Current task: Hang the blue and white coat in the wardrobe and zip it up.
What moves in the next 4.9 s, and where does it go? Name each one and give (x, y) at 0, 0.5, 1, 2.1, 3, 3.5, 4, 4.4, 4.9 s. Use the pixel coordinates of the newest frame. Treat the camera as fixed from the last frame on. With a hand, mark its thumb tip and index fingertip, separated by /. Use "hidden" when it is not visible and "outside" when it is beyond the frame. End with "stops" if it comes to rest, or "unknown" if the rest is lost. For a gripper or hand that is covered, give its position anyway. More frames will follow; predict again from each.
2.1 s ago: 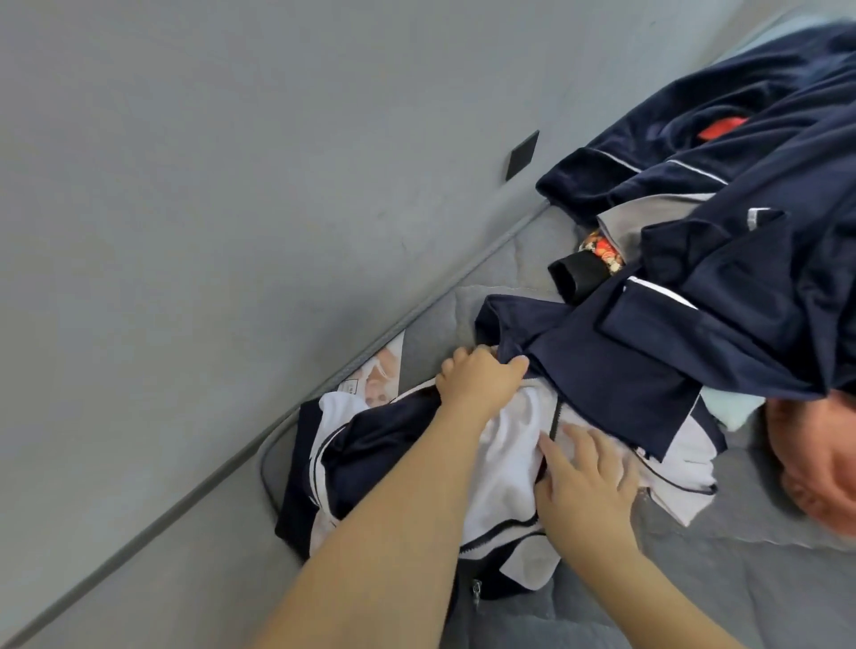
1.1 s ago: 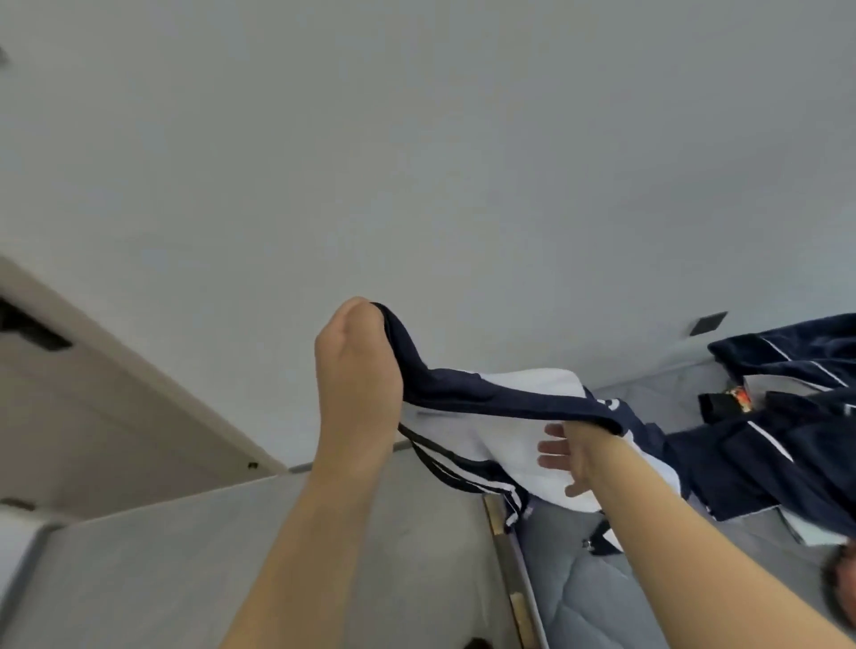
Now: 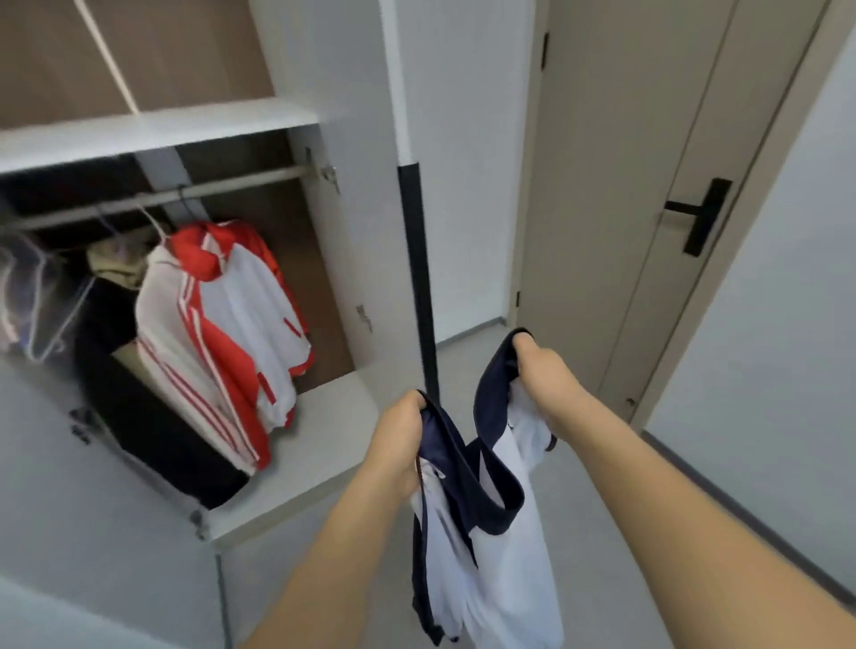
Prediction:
blue and white zip coat: (488, 522) (217, 444) (184, 352) (143, 274) (207, 314) (153, 311) (127, 297) (164, 295) (188, 281)
peach plastic hanger: hidden (36, 286) (36, 286) (41, 262) (31, 269) (71, 278) (75, 260) (89, 239) (94, 206)
left hand: (430, 411)/(438, 417) (85, 406)/(105, 386) (55, 347)/(77, 341) (19, 288)/(15, 283) outside (48, 276)/(54, 301) (60, 302)/(72, 311) (65, 344)/(73, 348) (173, 325)/(183, 333)
right hand: (512, 343)/(501, 375) (247, 291)/(236, 290) (175, 221)/(178, 231) (143, 216)/(137, 218) (165, 226)/(181, 231) (96, 219)/(79, 221) (62, 178)/(73, 188) (83, 170)/(106, 181) (104, 136)/(116, 150)

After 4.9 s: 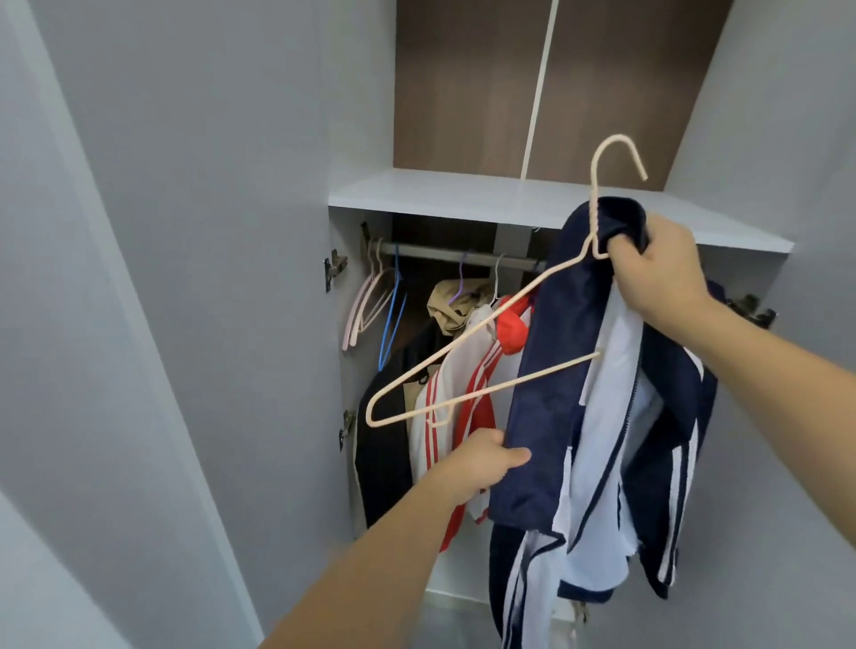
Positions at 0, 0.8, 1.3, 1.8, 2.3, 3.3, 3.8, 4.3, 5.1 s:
blue and white zip coat: (595, 422) (520, 434) (517, 425) (560, 396) (586, 365) (520, 392) (511, 408) (504, 434) (504, 439)
peach plastic hanger: (568, 308) (528, 312) (541, 312) (578, 290) (590, 273) (570, 338) hidden hidden hidden
left hand: (529, 444)/(522, 448) (481, 293)/(495, 292) (493, 293)/(491, 317) (552, 310)/(550, 311) (574, 287)/(572, 288) (538, 430)/(546, 403) (514, 514)/(514, 519) (508, 531)/(495, 522) (492, 504)/(502, 508)
right hand: (617, 232)/(637, 256) (564, 273)/(579, 280) (579, 276)/(574, 286) (606, 290)/(600, 296) (609, 299)/(607, 293) (557, 419)/(557, 424) (546, 465)/(549, 471) (538, 492)/(532, 496) (539, 471)/(535, 474)

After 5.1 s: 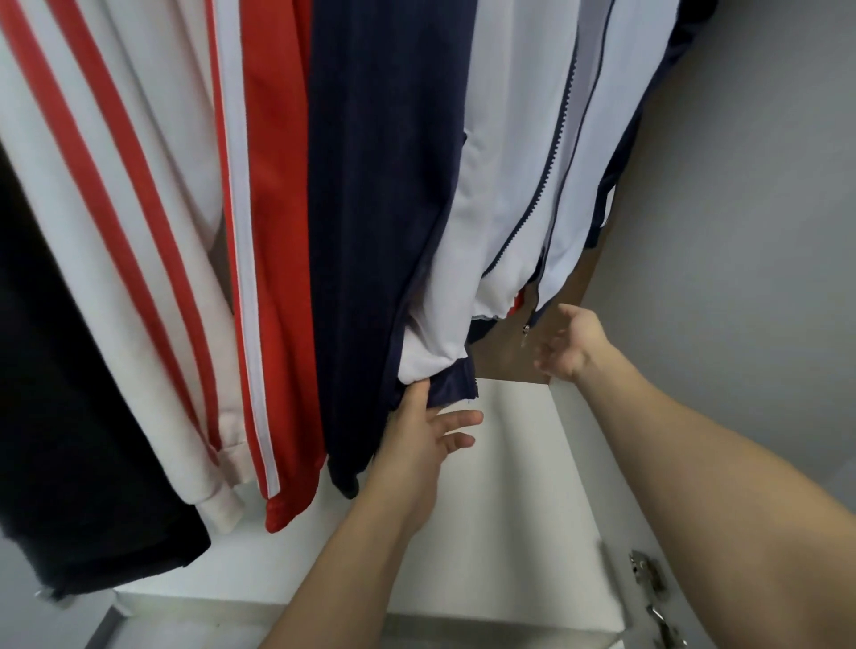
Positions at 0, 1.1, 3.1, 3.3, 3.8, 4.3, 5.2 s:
blue and white zip coat: (468, 161) (521, 172) (531, 233) (534, 222) (564, 201) (544, 209) (571, 144)
left hand: (434, 372)/(463, 379) (521, 354)/(520, 347) (536, 391)/(534, 384) (554, 481)/(515, 491) (541, 386)/(577, 387) (559, 414)/(548, 422) (619, 334)/(601, 353)
right hand: (549, 312)/(538, 319) (599, 421)/(572, 395) (560, 399)/(562, 388) (568, 400)/(564, 392) (592, 393)/(582, 381) (609, 397)/(563, 399) (632, 366)/(616, 382)

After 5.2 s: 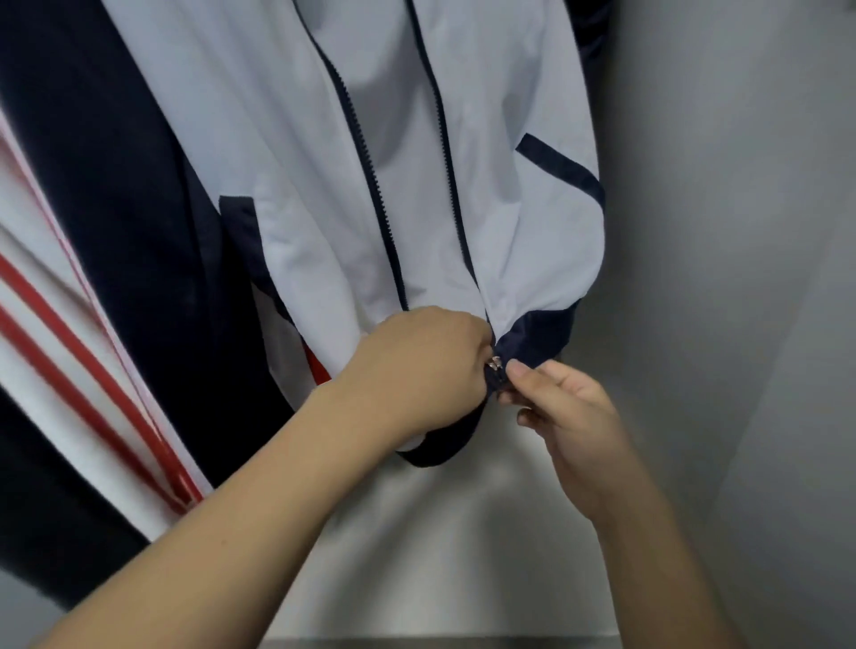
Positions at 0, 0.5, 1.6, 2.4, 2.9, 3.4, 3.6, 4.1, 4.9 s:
blue and white zip coat: (381, 187) (375, 149) (381, 128) (368, 100) (392, 99) (376, 99) (373, 101) (376, 108) (358, 74)
left hand: (486, 337)/(462, 360) (456, 292)/(446, 309) (502, 253)/(466, 273) (507, 258)/(496, 281) (477, 333)/(498, 323) (535, 327)/(500, 304) (535, 325)/(498, 308) (509, 300)/(507, 307) (481, 140)/(507, 140)
right hand: (501, 365)/(499, 381) (509, 373)/(520, 390) (548, 380)/(544, 393) (527, 315)/(545, 325) (538, 338)/(553, 339) (537, 334)/(535, 336) (534, 332)/(529, 326) (542, 330)/(527, 320) (495, 244)/(511, 232)

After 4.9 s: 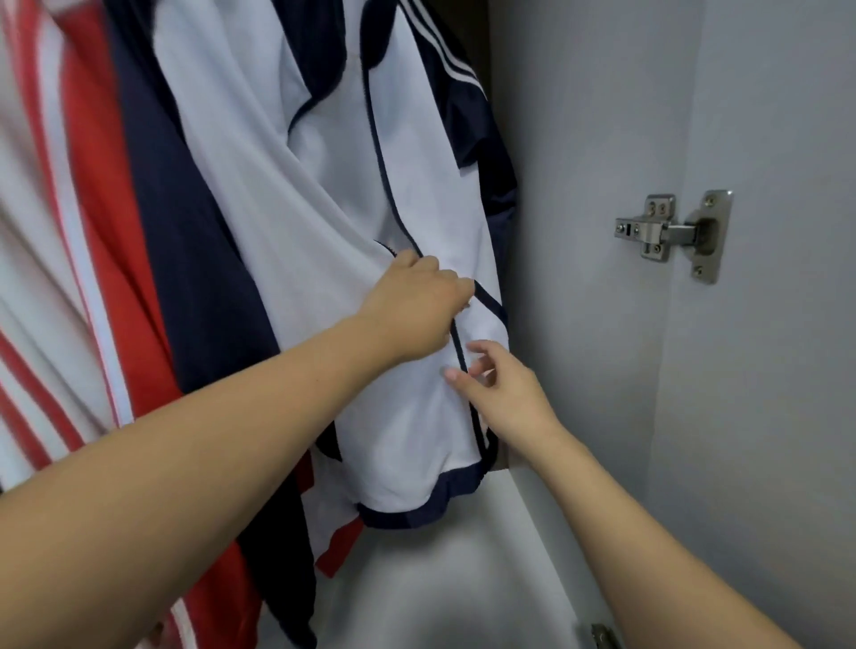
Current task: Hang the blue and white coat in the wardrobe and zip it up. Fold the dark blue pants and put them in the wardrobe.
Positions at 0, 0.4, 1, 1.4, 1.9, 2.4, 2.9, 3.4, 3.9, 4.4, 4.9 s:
blue and white zip coat: (348, 248) (369, 262) (364, 212) (356, 175) (350, 184) (344, 192) (340, 129) (336, 173) stops
left hand: (439, 299)/(456, 298) (407, 153)/(420, 150) (391, 1)/(405, 7) outside outside outside outside outside unknown
right hand: (452, 370)/(462, 360) (457, 327)/(467, 335) (386, 108)/(412, 122) (381, 124)/(387, 121) (358, 61)/(376, 83) (404, 55)/(422, 21) outside outside unknown

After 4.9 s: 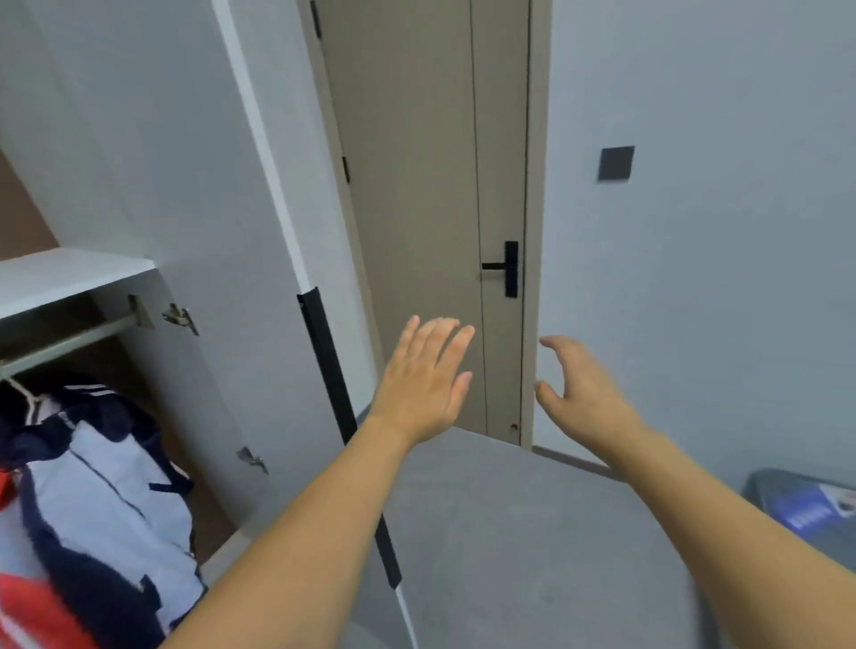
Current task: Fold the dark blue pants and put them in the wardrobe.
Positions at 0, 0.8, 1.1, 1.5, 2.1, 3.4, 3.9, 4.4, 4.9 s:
left hand: (464, 373)/(463, 331) (776, 329)/(776, 311) outside outside outside outside outside outside outside
right hand: (539, 381)/(541, 338) outside outside outside outside outside outside outside outside

